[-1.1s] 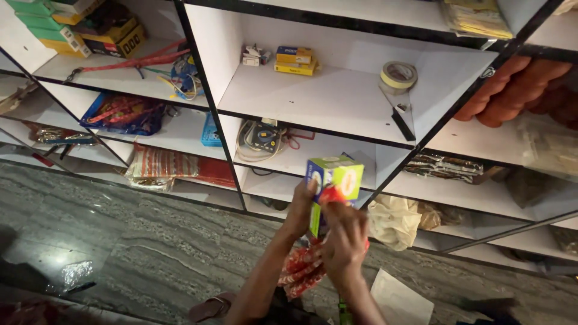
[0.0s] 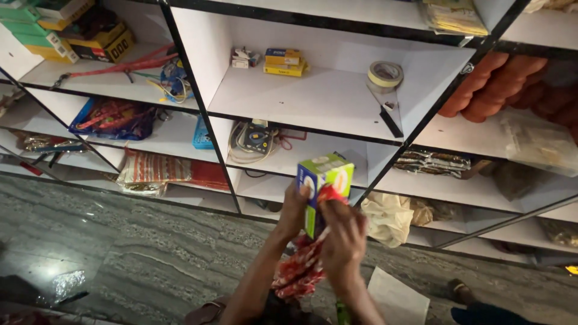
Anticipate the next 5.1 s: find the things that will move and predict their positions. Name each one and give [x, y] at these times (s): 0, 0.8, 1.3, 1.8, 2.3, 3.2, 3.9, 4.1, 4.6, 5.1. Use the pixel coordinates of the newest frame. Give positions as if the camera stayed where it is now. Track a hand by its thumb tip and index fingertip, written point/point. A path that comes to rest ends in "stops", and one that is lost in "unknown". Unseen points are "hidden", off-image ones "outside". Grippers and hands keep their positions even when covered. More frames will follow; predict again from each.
green and blue cardboard box: [324, 185] [322, 186] [308, 186] [324, 195] [312, 190] [314, 200] [316, 199] [312, 196] [312, 190] [324, 184]
red patterned cloth: [305, 257] [299, 259] [306, 258] [301, 264] [308, 254] [327, 251] [318, 256] [317, 264] [317, 257] [323, 248]
left hand: [304, 187]/[317, 175] [294, 188]/[319, 185] [280, 186]/[298, 178] [296, 197]/[317, 186] [287, 191]/[305, 178] [319, 223]/[315, 174] [319, 219]/[316, 177] [314, 217]/[310, 174] [318, 212]/[315, 175] [328, 200]/[329, 162]
right hand: [340, 220]/[327, 202] [324, 224]/[311, 206] [323, 237]/[311, 221] [327, 226]/[312, 212] [337, 229]/[326, 212] [350, 217]/[338, 205] [354, 225]/[338, 213] [346, 230]/[331, 219] [352, 227]/[336, 222] [363, 193]/[351, 182]

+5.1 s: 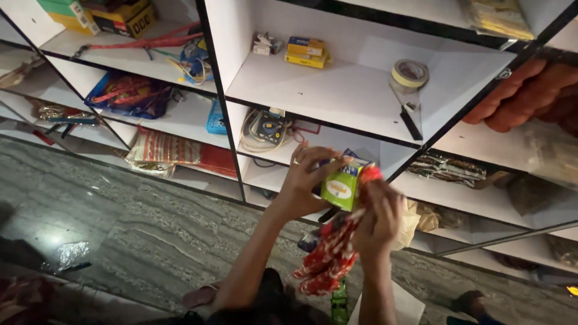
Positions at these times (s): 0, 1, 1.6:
green and blue cardboard box: [340, 183] [340, 169] [328, 176]
left hand: [341, 200]/[347, 161] [330, 194]/[333, 167] [312, 171]/[327, 156]
right hand: [377, 195]/[366, 184] [359, 192]/[346, 180] [364, 200]/[352, 197]

